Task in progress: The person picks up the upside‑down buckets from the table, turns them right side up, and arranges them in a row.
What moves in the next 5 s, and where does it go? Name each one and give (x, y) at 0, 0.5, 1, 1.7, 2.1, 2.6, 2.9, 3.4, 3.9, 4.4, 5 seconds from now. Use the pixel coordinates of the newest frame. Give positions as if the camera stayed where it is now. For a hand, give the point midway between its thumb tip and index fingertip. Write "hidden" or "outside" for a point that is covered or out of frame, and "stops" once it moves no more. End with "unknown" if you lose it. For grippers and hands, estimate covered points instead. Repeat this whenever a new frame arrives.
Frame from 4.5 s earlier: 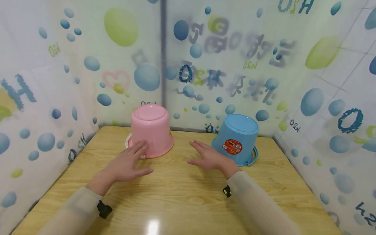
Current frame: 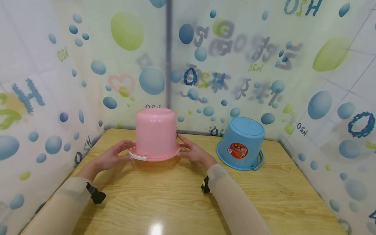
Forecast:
pink bucket with white handle: (156, 134) (157, 129) (158, 124) (156, 124) (155, 128) (153, 135) stops
left hand: (131, 150) (130, 143) (130, 141) (127, 136) (125, 132) (123, 127) (123, 124) (125, 124) (124, 120) stops
right hand: (173, 144) (174, 141) (175, 137) (178, 134) (177, 132) (176, 127) (177, 124) (176, 122) stops

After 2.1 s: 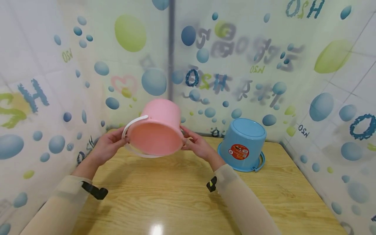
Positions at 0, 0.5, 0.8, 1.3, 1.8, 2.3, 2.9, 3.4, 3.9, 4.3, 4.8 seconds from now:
pink bucket with white handle: (157, 129) (155, 136) (155, 136) (155, 136) (154, 135) (154, 135) (155, 135) (155, 135) (155, 136) stops
left hand: (128, 132) (126, 127) (126, 124) (127, 124) (126, 120) (127, 118) (127, 120) (130, 115) (130, 115) (129, 117) (127, 118)
right hand: (179, 133) (178, 128) (178, 125) (178, 123) (179, 121) (178, 121) (178, 120) (178, 119) (176, 119) (174, 122) (174, 122)

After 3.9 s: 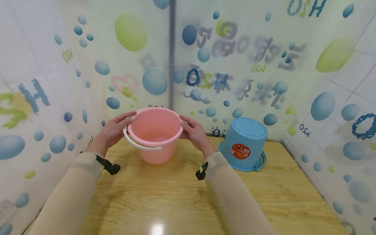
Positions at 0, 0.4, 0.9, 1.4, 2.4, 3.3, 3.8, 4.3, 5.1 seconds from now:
left hand: (131, 115) (130, 117) (128, 118) (127, 117) (124, 113) (193, 166) (215, 163) (216, 158) (218, 164)
right hand: (177, 119) (175, 122) (175, 122) (175, 121) (187, 138) (241, 177) (260, 170) (254, 169) (253, 171)

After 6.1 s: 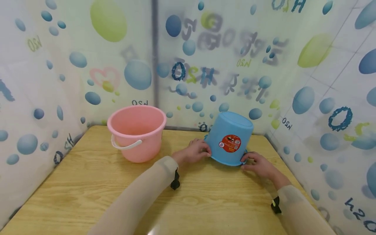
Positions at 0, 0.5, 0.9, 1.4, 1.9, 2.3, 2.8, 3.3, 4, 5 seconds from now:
blue bucket with red label: (230, 138) (227, 135) (230, 132) (231, 128) (230, 131) (228, 134) (230, 132) (230, 131) (232, 131) (231, 137)
left hand: (207, 155) (207, 154) (205, 140) (206, 135) (205, 133) (201, 128) (202, 121) (202, 117) (207, 116) (209, 119)
right hand: (239, 164) (242, 158) (245, 155) (249, 148) (252, 138) (251, 136) (256, 131) (256, 126) (257, 121) (252, 125)

